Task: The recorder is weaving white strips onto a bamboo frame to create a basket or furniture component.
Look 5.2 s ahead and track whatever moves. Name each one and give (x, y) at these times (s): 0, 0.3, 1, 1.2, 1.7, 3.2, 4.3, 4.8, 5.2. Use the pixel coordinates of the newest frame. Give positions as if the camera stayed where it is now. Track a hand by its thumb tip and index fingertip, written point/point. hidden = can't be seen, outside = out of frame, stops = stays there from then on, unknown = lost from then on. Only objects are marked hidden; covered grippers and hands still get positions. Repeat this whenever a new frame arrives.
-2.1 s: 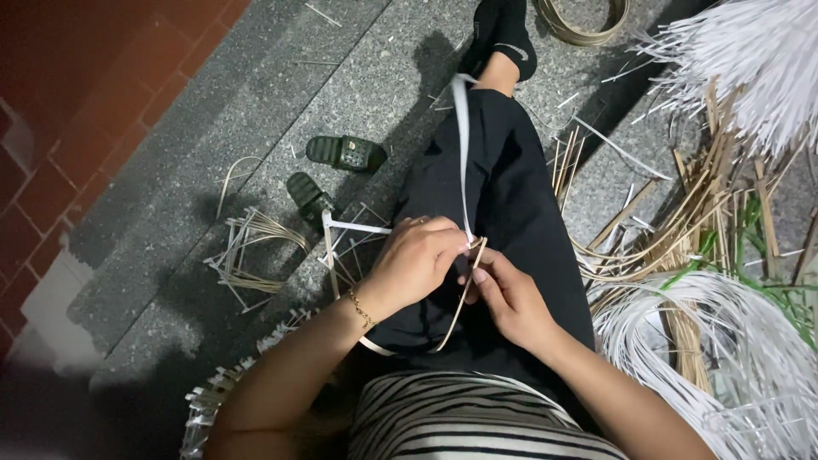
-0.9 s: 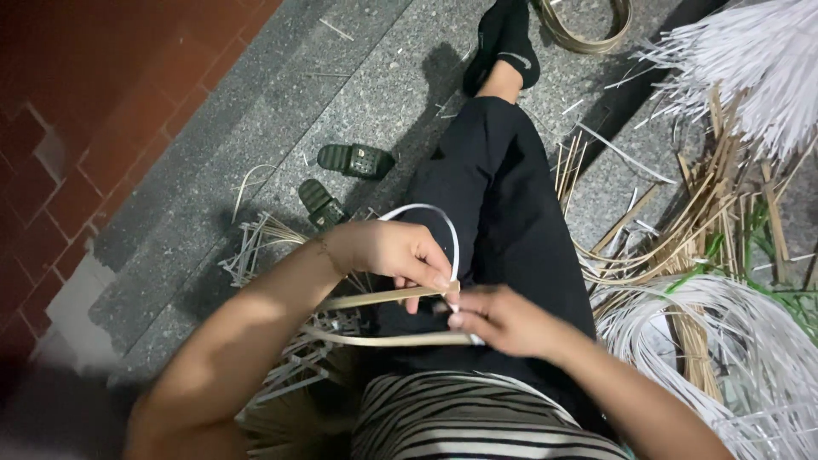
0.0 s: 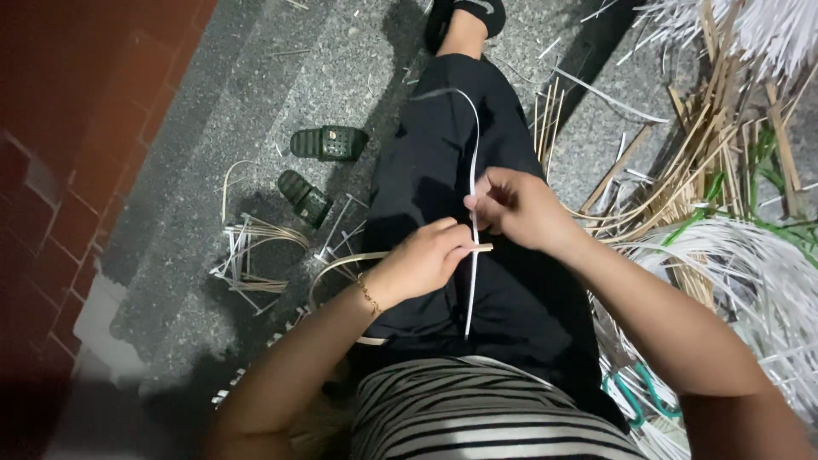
white binding strip: (474, 211) (457, 290) (476, 252) (494, 252) (483, 295) (470, 227) (465, 261) (458, 254) (469, 256)
left hand: (469, 252)/(472, 246) (457, 249)/(460, 241) (466, 262)/(477, 254) (466, 257)/(471, 251) (480, 272)/(473, 260) (466, 244)/(457, 241) (449, 240)/(454, 235) (457, 244)/(452, 242) (466, 251)/(459, 248)
right hand: (470, 205)/(477, 211) (473, 303)/(467, 291) (484, 223)/(476, 236) (503, 252)/(497, 257) (485, 257)/(482, 274) (518, 226)/(502, 214) (478, 272)/(469, 244) (459, 252)/(461, 211) (476, 230)/(476, 240)

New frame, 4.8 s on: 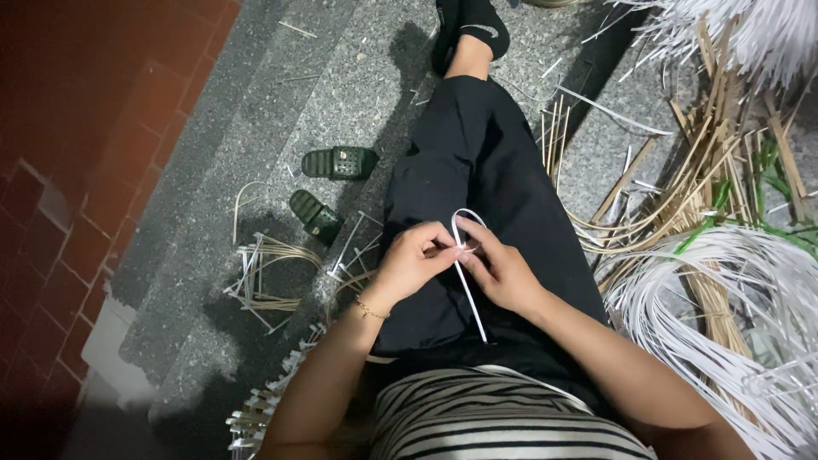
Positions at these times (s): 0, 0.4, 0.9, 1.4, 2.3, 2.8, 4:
U-shaped bamboo frame with white crossbar: (358, 307) (357, 292) (357, 294) (361, 319) (380, 309) (442, 294) (537, 245)
white binding strip: (461, 262) (472, 264) (470, 264) (456, 282) (466, 296) (465, 269) (624, 311)
green-handled scissors: (648, 399) (648, 399) (648, 399) (648, 399) (648, 399) (648, 399) outside
left hand: (460, 252)/(455, 249) (470, 259)/(462, 255) (471, 269)/(464, 262) (448, 262)/(451, 258) (452, 283)/(462, 265) (421, 239)/(420, 227) (599, 357)/(597, 349)
right hand: (463, 260)/(463, 219) (478, 238)/(479, 247) (465, 223)/(461, 214) (472, 253)/(449, 231) (457, 273)/(442, 266) (663, 338)/(671, 314) (646, 459)/(629, 409)

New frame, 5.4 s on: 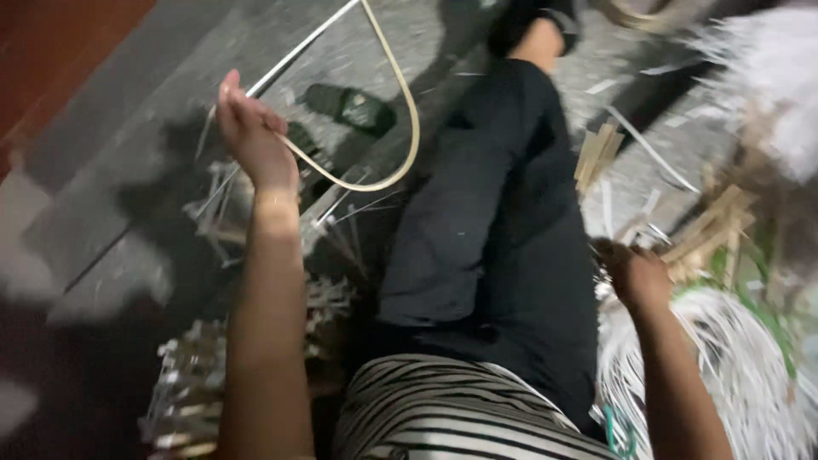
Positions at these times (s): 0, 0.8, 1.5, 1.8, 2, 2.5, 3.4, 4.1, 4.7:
U-shaped bamboo strip: hidden (705, 234) (486, 293) (474, 312) (487, 320) (483, 308) (472, 275) (456, 201) (482, 205)
short bamboo stick: hidden hidden hidden hidden hidden hidden (609, 248) (579, 263) (572, 267)
curved bamboo strips with white tie: hidden (637, 196) (676, 125) (640, 149) stops
left hand: (239, 97)/(248, 76) (506, 174)/(509, 171) (533, 159)/(529, 142) (508, 146)/(517, 131) (503, 151)/(511, 142) (441, 168)/(447, 155) (558, 153)/(571, 141) (607, 215)/(611, 209) (609, 243)/(614, 226)
right hand: (604, 251)/(608, 241) (759, 277)/(755, 253) (531, 335)/(516, 301) (671, 276)/(661, 267) (761, 267)/(760, 264) outside (596, 261)/(578, 262) (556, 281)/(550, 298) (547, 283)/(536, 285)

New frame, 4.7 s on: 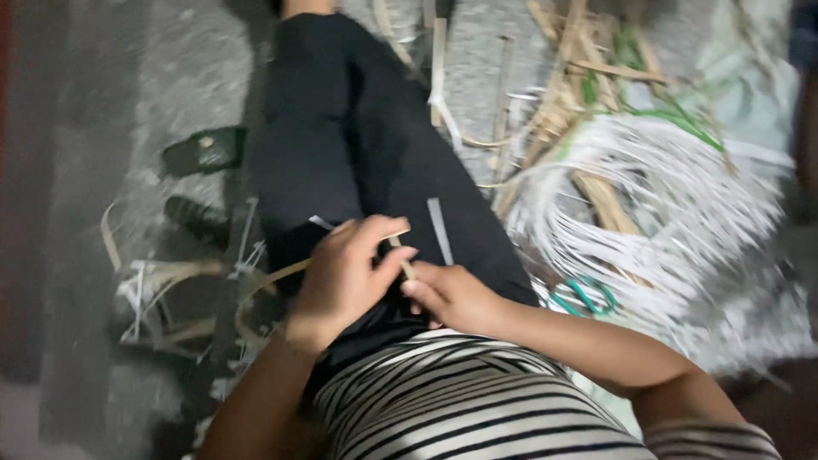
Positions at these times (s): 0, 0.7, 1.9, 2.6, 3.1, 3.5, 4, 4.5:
U-shaped bamboo strip: (249, 300) (260, 294) (238, 322) (260, 325) (275, 354) (281, 363) (231, 335) (235, 335)
short bamboo stick: (408, 271) (418, 282) (397, 289) (407, 288) (410, 289) (410, 289) (412, 304) (409, 298)
long white binding strip: hidden hidden hidden (356, 143) (333, 145) (347, 141) (344, 143) (331, 139)
left hand: (406, 246)/(402, 227) (393, 232)/(387, 223) (370, 237)/(364, 234) (377, 243)/(378, 231) (376, 244)/(389, 230) (385, 245)/(395, 229) (399, 258)/(394, 244) (390, 249)/(393, 239)
right hand: (408, 289)/(406, 292) (526, 207)/(533, 213) unknown

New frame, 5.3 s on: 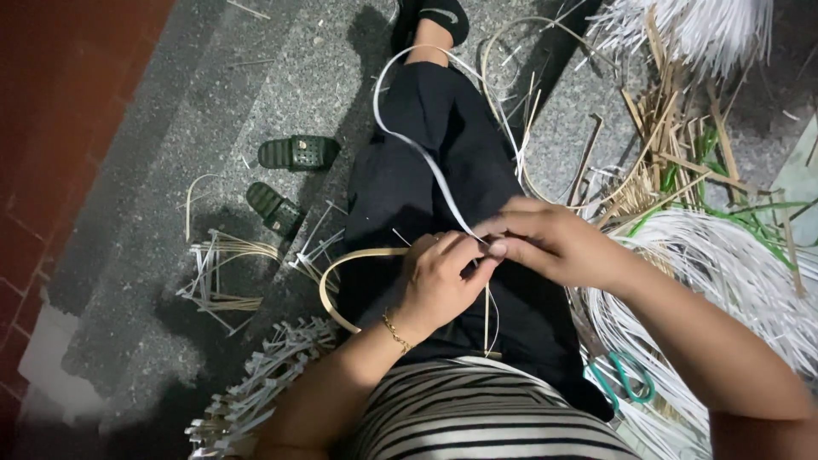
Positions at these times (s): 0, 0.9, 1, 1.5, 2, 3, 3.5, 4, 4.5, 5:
U-shaped bamboo strip: (323, 281) (325, 282) (329, 283) (325, 295) (329, 329) (322, 299) (324, 303) (322, 295) (326, 294) (334, 343)
short bamboo stick: (487, 307) (475, 304) (476, 305) (486, 312) (472, 306) (465, 294) (471, 303) (467, 292) (467, 291) (455, 283)
long white binding strip: (422, 153) (490, 158) (506, 168) (494, 157) (493, 180) (504, 237) (479, 153) (476, 270) (544, 230) (497, 217)
left hand: (496, 260)/(481, 254) (461, 248)/(467, 244) (463, 248)/(467, 245) (476, 274)/(477, 267) (448, 265)/(451, 260) (449, 249)/(433, 247) (449, 255)/(444, 249) (446, 254)/(446, 245) (449, 251)/(445, 242) (424, 246)/(429, 250)
right hand: (495, 253)/(476, 220) (475, 255)/(481, 255) (475, 253)/(483, 245) (479, 242)/(495, 244) (442, 288)/(447, 290) (491, 262)/(487, 274) (446, 267)/(457, 265) (471, 263)/(484, 278) (633, 216)/(631, 215) (466, 300)/(455, 255)

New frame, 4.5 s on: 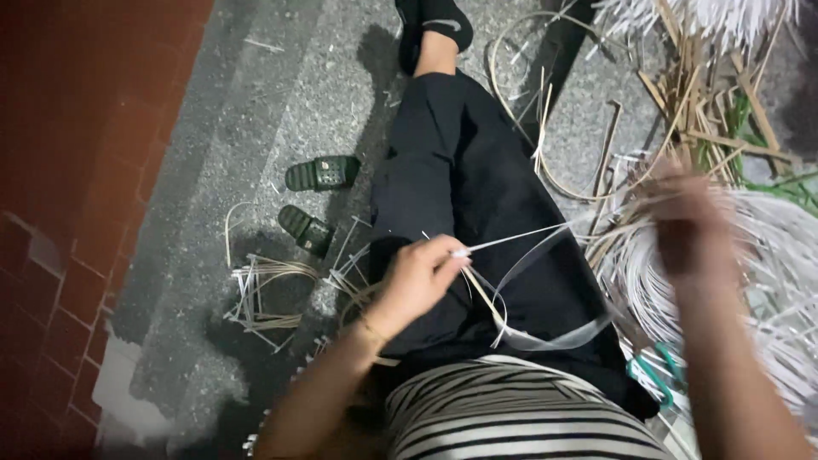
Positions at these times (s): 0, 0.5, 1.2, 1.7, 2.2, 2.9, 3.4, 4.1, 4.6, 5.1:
U-shaped bamboo strip: (348, 309) (357, 356) (363, 362) (366, 362) (354, 369) stops
short bamboo stick: (484, 298) (473, 290) (509, 280) (504, 307) (471, 283) (489, 297) (499, 303) (500, 318) (499, 316) (484, 267)
long white binding strip: (562, 230) (508, 222) (534, 293) (559, 250) (460, 301) (472, 247) (481, 244) (482, 252) (462, 251) (528, 308)
left hand: (464, 259)/(459, 251) (437, 256)/(444, 259) (438, 256)/(447, 251) (423, 276)/(419, 265) (424, 276)/(416, 278) (426, 293)/(421, 289) (433, 303)/(426, 300) (433, 302)/(434, 300) (429, 304)/(427, 309) (422, 277)/(410, 278)
right hand: (661, 206)/(659, 206) (487, 306)/(472, 262) (443, 312)/(442, 310) (453, 283)/(447, 274) (475, 317)/(478, 325) (480, 256)/(473, 267) (478, 252)/(471, 263) (466, 272)/(450, 263) (458, 265)/(454, 284) (459, 327)/(436, 311)

